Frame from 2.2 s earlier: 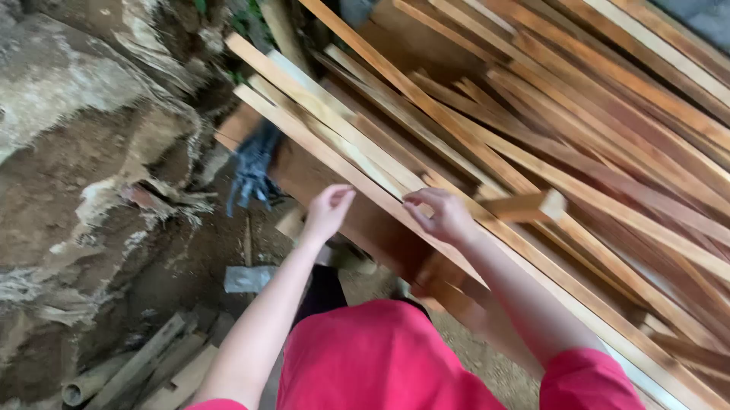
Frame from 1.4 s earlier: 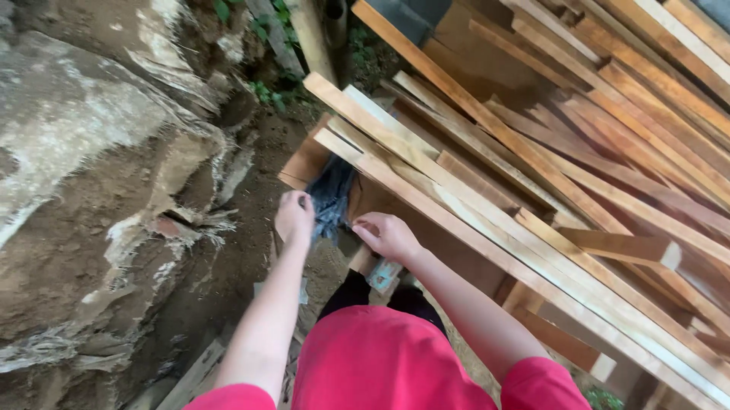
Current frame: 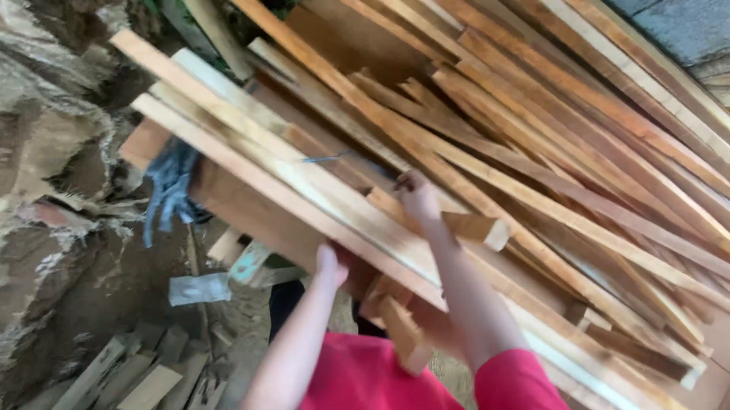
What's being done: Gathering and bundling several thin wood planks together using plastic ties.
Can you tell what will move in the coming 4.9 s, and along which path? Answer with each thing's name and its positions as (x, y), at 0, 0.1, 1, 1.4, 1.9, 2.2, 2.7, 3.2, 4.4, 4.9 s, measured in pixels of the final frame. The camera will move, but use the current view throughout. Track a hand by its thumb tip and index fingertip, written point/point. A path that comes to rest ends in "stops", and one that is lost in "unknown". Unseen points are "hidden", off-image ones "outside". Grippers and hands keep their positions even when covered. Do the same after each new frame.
dark plastic tie strip: (367, 166) (350, 169) (344, 271) (391, 247) (366, 255) (380, 244) (391, 207) (391, 206) (387, 202) (393, 217)
left hand: (326, 235)/(339, 233) (335, 241)/(350, 232) (345, 269)/(344, 272) (362, 259)/(366, 261) (377, 267)/(364, 288) (395, 253)/(379, 267) (402, 205)/(394, 208) (398, 201)/(393, 201) (399, 201)/(406, 207) (410, 227)/(420, 236)
right hand: (400, 191)/(396, 181) (391, 187)/(388, 180) (398, 193)/(397, 198) (400, 209)/(393, 209) (387, 217)/(385, 215) (394, 206)/(394, 215) (387, 216)/(390, 221) (389, 218)/(390, 214) (387, 204)/(392, 201) (402, 194)/(399, 192)

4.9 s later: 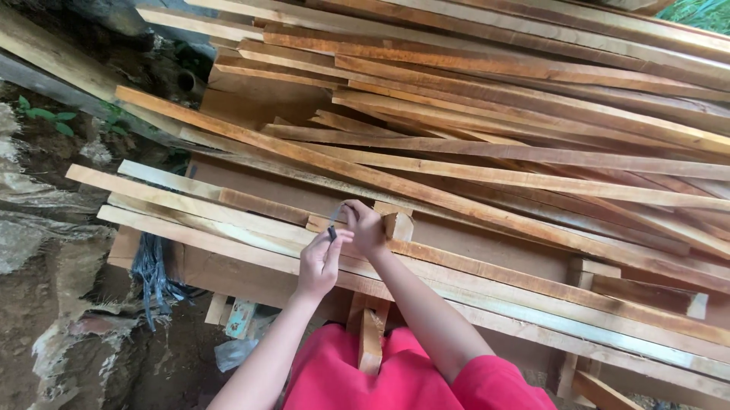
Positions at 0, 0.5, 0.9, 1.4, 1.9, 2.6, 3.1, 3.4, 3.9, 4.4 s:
left hand: (341, 238)/(355, 242) (347, 197)/(346, 205) (343, 215)/(336, 216) (339, 218)/(336, 215) (335, 219)/(333, 218) (334, 222)/(332, 220) (338, 242)/(337, 240) (332, 245)/(334, 224) (342, 204)/(343, 213) (344, 240)/(346, 237)
right hand: (344, 208)/(340, 207) (335, 223)/(340, 225) (339, 213)/(339, 219) (343, 209)/(340, 208) (344, 220)/(339, 222) (341, 216)/(339, 216) (347, 212)/(352, 221) (348, 209)/(352, 217) stops

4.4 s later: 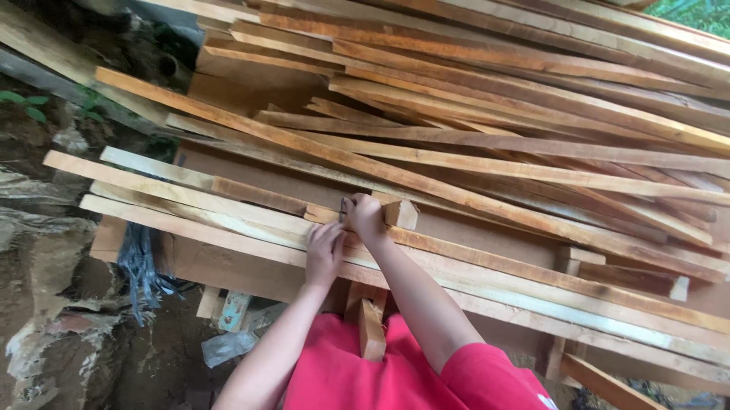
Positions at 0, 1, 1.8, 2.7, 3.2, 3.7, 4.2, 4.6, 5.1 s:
dark plastic tie strip: hidden hidden hidden hidden (344, 242) (341, 177) (419, 173) hidden hidden
left hand: (344, 233)/(345, 230) (339, 189)/(340, 211) (352, 230)/(347, 237) (336, 232)/(337, 211) (346, 210)/(343, 215) (342, 208)/(342, 216) (345, 224)/(341, 229) (348, 229)/(346, 231) (349, 231)/(348, 230)

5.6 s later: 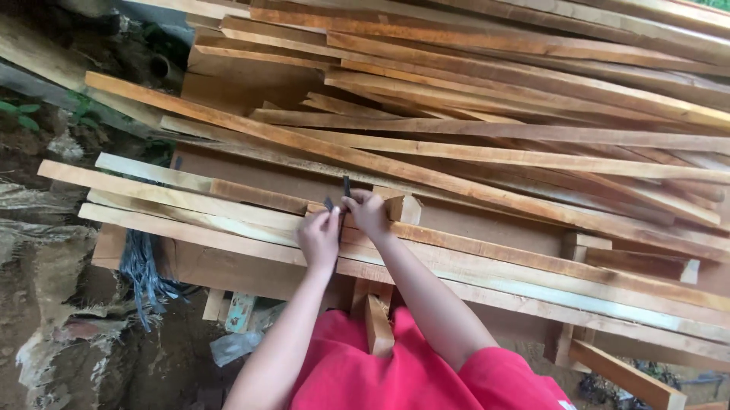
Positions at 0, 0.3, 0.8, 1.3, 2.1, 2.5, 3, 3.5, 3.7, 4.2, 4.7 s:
dark plastic tie strip: (341, 219) (339, 237) (342, 233) (342, 230) (340, 238) (339, 239) (341, 239) (337, 244) (337, 248) (337, 245) (335, 225)
left hand: (339, 208)/(338, 218) (341, 190)/(336, 193) (338, 210)/(340, 207) (344, 212)/(342, 211) (345, 212)/(341, 213) (345, 210)/(342, 211) (348, 206)/(340, 210) (348, 204)/(338, 210) (342, 202)/(335, 207) (342, 190)/(337, 193) (345, 210)/(336, 198)
right hand: (344, 200)/(345, 208) (344, 206)/(345, 208) (347, 202)/(347, 202) (348, 204)/(354, 198) (349, 217)/(353, 212) (351, 210)/(350, 210) (348, 215)/(354, 212) (351, 210)/(351, 204) (350, 216)/(353, 210) (354, 231)/(356, 228) (359, 248)/(364, 241)

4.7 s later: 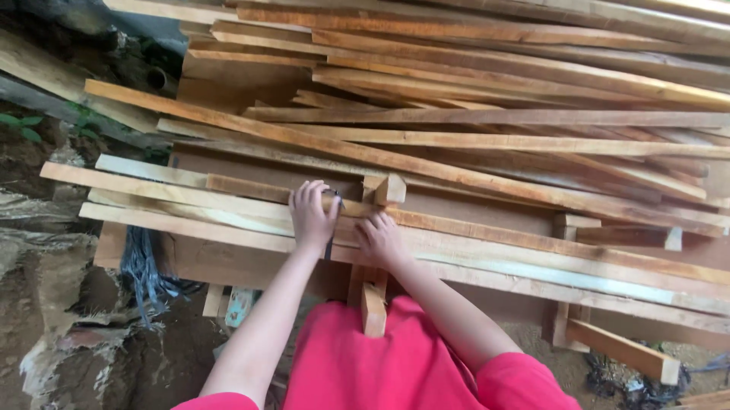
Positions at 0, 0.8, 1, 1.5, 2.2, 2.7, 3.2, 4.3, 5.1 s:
left hand: (338, 197)/(327, 186) (353, 249)/(337, 223) (346, 262)/(335, 238) (194, 276)/(196, 272) (145, 248)/(145, 250) (153, 290)/(157, 287) (157, 240)/(178, 239) (486, 285)/(481, 271) (451, 229)/(461, 224)
right hand: (352, 232)/(357, 225) (359, 261)/(363, 229) (363, 246)/(362, 227) (239, 232)/(248, 217) (145, 269)/(151, 263) (131, 249)/(160, 248) (172, 235)/(171, 240) (537, 256)/(525, 251) (449, 314)/(446, 314)

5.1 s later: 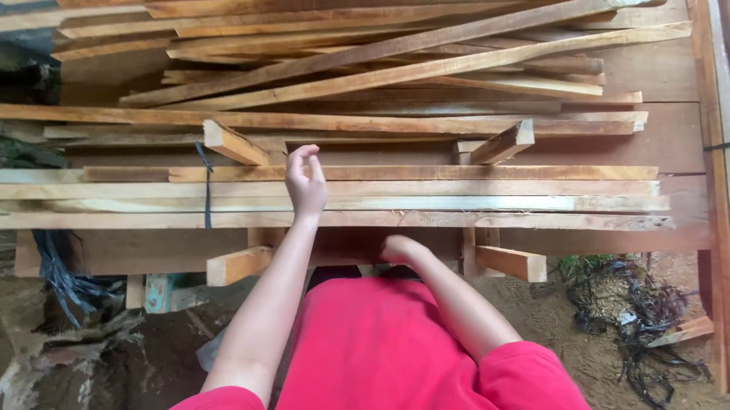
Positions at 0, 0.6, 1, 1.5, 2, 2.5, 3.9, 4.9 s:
dark plastic tie strip: hidden hidden hidden (317, 188) (354, 185) (390, 183) (369, 174) (378, 169)
left hand: (313, 158)/(319, 151) (370, 172)/(367, 172) (368, 179)/(369, 181) (391, 188)/(388, 190) (400, 189)/(388, 203) (394, 169)/(393, 167) (393, 164)/(368, 182) (389, 175)/(365, 173)
right hand: (383, 257)/(383, 258) (406, 249)/(405, 246) (408, 247)/(406, 242) (411, 247)/(408, 247) (440, 279)/(436, 282) (410, 260)/(410, 266) (408, 262)/(404, 274) (405, 259)/(407, 258)

